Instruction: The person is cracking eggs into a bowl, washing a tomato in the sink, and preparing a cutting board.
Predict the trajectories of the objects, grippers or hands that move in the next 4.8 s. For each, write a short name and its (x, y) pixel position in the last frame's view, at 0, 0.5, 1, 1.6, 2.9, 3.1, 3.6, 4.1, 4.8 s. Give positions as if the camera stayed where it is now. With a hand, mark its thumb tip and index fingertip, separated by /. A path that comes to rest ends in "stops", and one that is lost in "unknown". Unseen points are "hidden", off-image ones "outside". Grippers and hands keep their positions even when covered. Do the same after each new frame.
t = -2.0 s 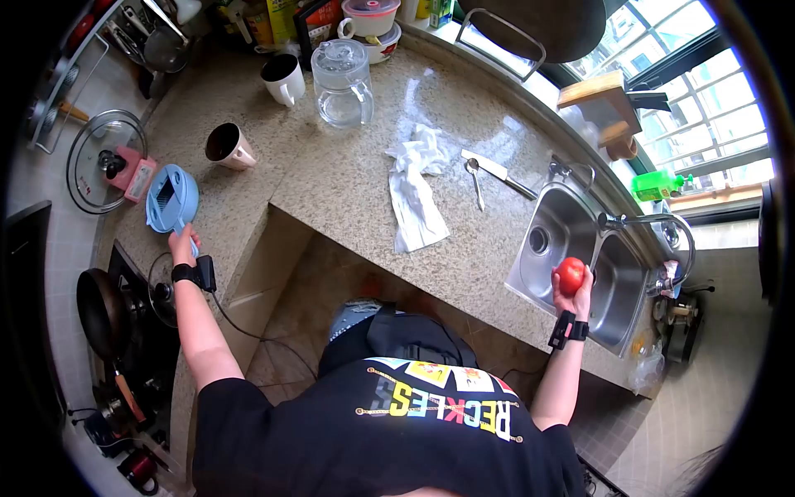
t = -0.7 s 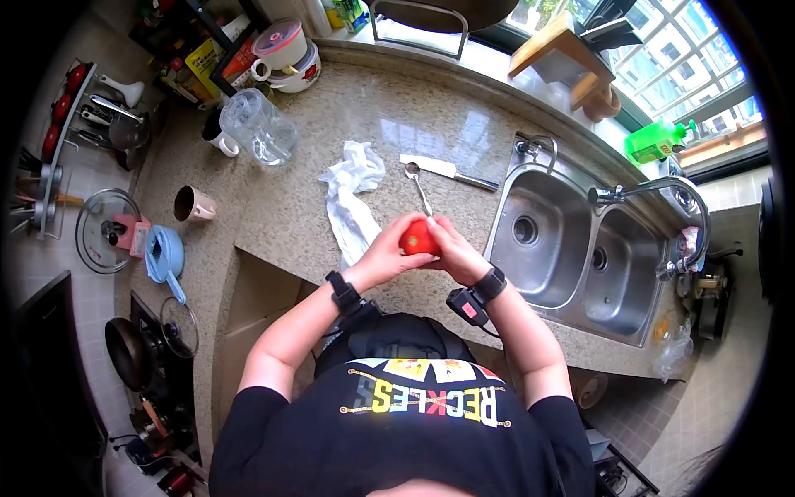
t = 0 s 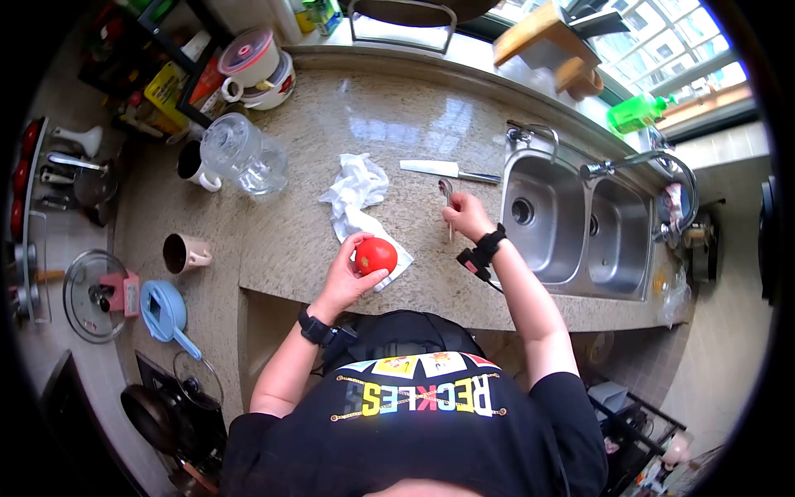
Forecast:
red tomato: (375, 257) (417, 240) (521, 245) (567, 250) (559, 267) (555, 270) (536, 286) (516, 284) (545, 257)
metal spoon: (448, 206) (568, 225) (591, 173) hidden (609, 240) (605, 233) (572, 183) (574, 230) (615, 398)
left hand: (387, 271)/(372, 234) (425, 255)/(416, 217) (527, 255)/(514, 222) (573, 257)/(562, 228) (566, 273)/(555, 247) (563, 276)/(551, 249) (545, 291)/(528, 266) (526, 289)/(508, 263) (550, 263)/(547, 236)
right hand: (446, 210)/(453, 213) (574, 220)/(568, 217) (605, 168)/(600, 165) (629, 230)/(629, 224) (622, 234)/(622, 225) (617, 219)/(615, 208) (590, 173)/(594, 159) (586, 212)/(584, 210) (619, 409)/(619, 410)

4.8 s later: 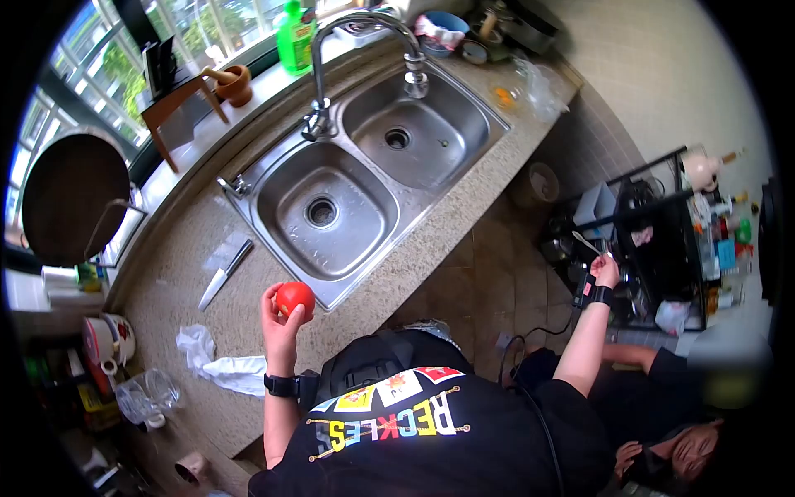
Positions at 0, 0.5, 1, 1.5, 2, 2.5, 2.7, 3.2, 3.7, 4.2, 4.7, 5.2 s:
red tomato: (294, 301) (309, 298) (309, 289) (371, 248) (397, 218) (392, 225) (383, 234) (306, 335) (253, 378) (297, 312) (297, 310) (286, 316)
metal spoon: (589, 244) (591, 343) (596, 339) (606, 306) (559, 173) (523, 122) (524, 134) stops
kitchen knife: (225, 275) (225, 275) (225, 275) (225, 275) (225, 275) (225, 275) (225, 275) (225, 275) (250, 275) (570, 293) (573, 323) hidden
left hand: (300, 303)/(281, 281) (317, 303)/(300, 276) (316, 293)/(299, 268) (379, 249)/(358, 225) (408, 220)/(382, 199) (403, 228)/(374, 211) (396, 234)/(364, 220) (316, 335)/(286, 322) (261, 378)/(237, 363) (304, 317)/(288, 290) (302, 314)/(288, 288) (293, 319)/(276, 294)
right hand: (605, 248)/(605, 249) (600, 352)/(598, 349) (611, 347)/(606, 344) (618, 311)/(612, 314) (568, 178)/(569, 178) (528, 125)/(529, 125) (526, 133)/(537, 130) (304, 255)/(282, 234) (285, 271)/(276, 264) (564, 304)/(563, 305) (570, 328)/(568, 336) (567, 325)/(562, 334)

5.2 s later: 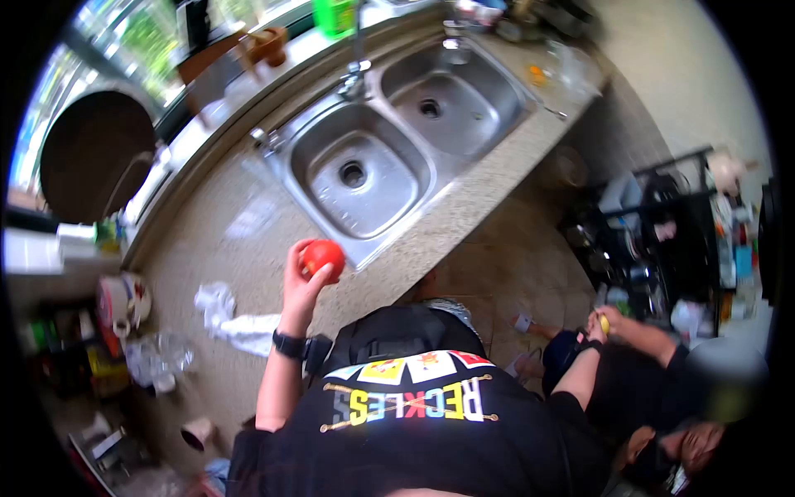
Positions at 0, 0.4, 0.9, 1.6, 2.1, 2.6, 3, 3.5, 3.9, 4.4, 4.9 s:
red tomato: (323, 260) (309, 291) (260, 394) (253, 419) (233, 400) (236, 403) (253, 377) (286, 330) (315, 283) (338, 279) (340, 276)
white cloth: (235, 321) (235, 321) (235, 321) (281, 329) (330, 247) (321, 314) (398, 170) (368, 122) (460, 100) (455, 92) (467, 101)
left hand: (331, 262)/(314, 238) (319, 295)/(296, 270) (259, 393)/(243, 385) (250, 421)/(241, 414) (231, 403)/(221, 393) (233, 406)/(224, 398) unknown
right hand: (595, 307)/(590, 316) (580, 248)/(577, 252) (305, 332)/(280, 322) (298, 342)/(276, 343) (308, 231)/(294, 224) (329, 328)/(307, 328) (394, 159)/(383, 145) (364, 112)/(351, 91) (467, 84)/(459, 87) stops

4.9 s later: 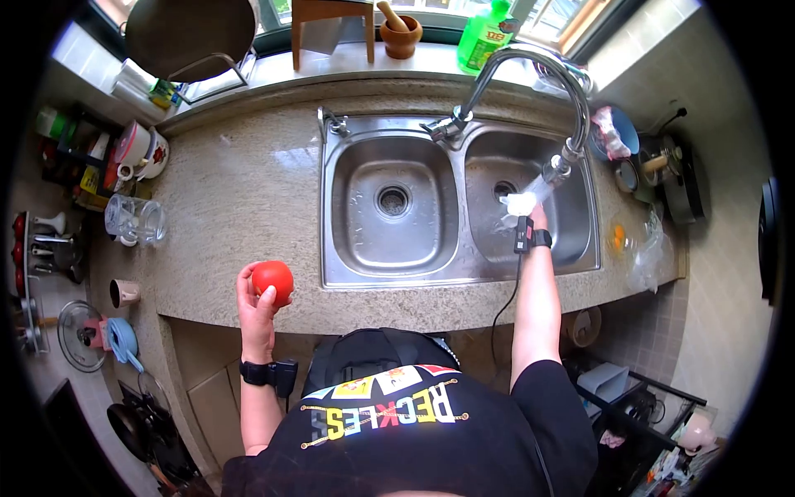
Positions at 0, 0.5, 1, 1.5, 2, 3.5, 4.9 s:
red tomato: (272, 282) (275, 276) (280, 276) (286, 282) hidden (247, 308) (159, 334)
white cloth: (518, 206) (520, 199) (520, 199) (525, 195) (530, 198) (412, 136) (269, 281)
right hand: (525, 190)/(516, 188) (527, 196)/(531, 183) (524, 195)/(526, 182) (535, 183)/(525, 179) (526, 187)/(526, 186) (421, 112)/(417, 116) (299, 271)/(298, 240)

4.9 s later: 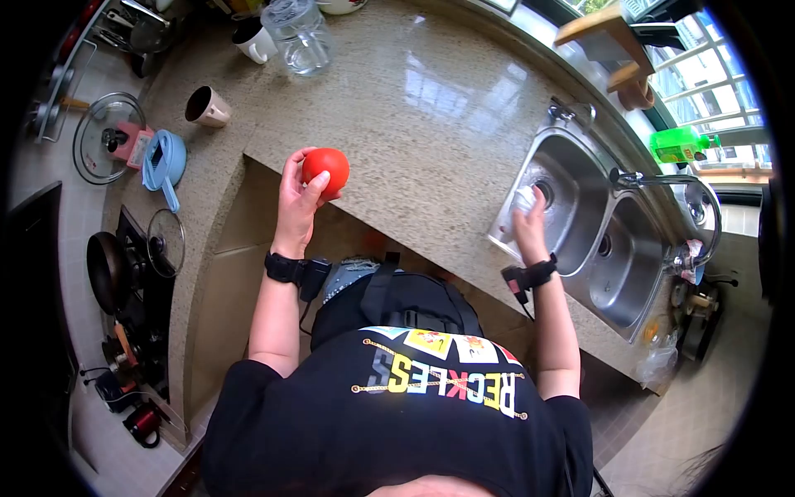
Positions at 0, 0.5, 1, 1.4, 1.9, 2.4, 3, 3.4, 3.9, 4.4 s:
red tomato: (325, 170) (258, 157) (285, 141) (385, 134) (428, 150) (338, 154) (174, 143) (158, 149) (158, 141) (152, 134)
white cloth: (523, 201) (333, 153) (531, 232) (475, 228) (581, 299) (591, 303) stops
clear glass pitcher: (298, 34) (298, 34) (298, 34) (298, 34) (298, 34) (298, 34) (317, 22) (281, 38) (239, 54) (216, 45)
left hand: (326, 169)/(316, 148) (258, 158)/(256, 140) (285, 140)/(285, 121) (382, 136)/(379, 111) (431, 152)/(421, 120) (339, 153)/(333, 126) (177, 144)/(181, 124) (160, 150)/(163, 132) (159, 143)/(165, 126) (153, 138)/(160, 118)
right hand: (518, 205)/(536, 181) (334, 166)/(322, 149) (528, 223)/(530, 214) (478, 241)/(473, 221) (580, 299)/(606, 289) (522, 220)/(525, 188) (295, 15)/(303, 26) (258, 28)/(261, 42) (215, 53)/(223, 62) (198, 43)/(209, 51)

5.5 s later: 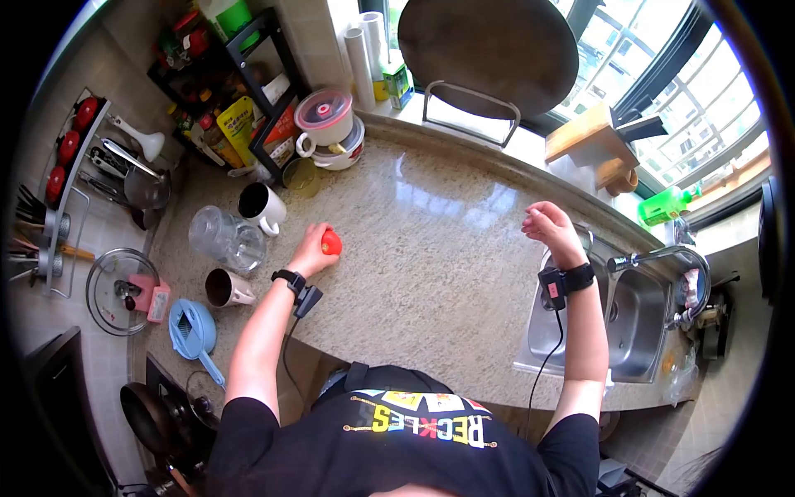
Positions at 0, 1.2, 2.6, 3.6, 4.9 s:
round dark cutting board: (488, 52) (492, 24) (520, 31) (448, 300) (442, 297)
left hand: (337, 253)/(331, 228) (414, 49)/(403, 47) (387, 61)/(394, 54) (374, 286)/(373, 287) (373, 296)/(364, 288)
right hand: (534, 206)/(529, 209) (557, 58)/(560, 57) (632, 105)/(637, 98) (518, 298)/(517, 298) (514, 304)/(529, 310)

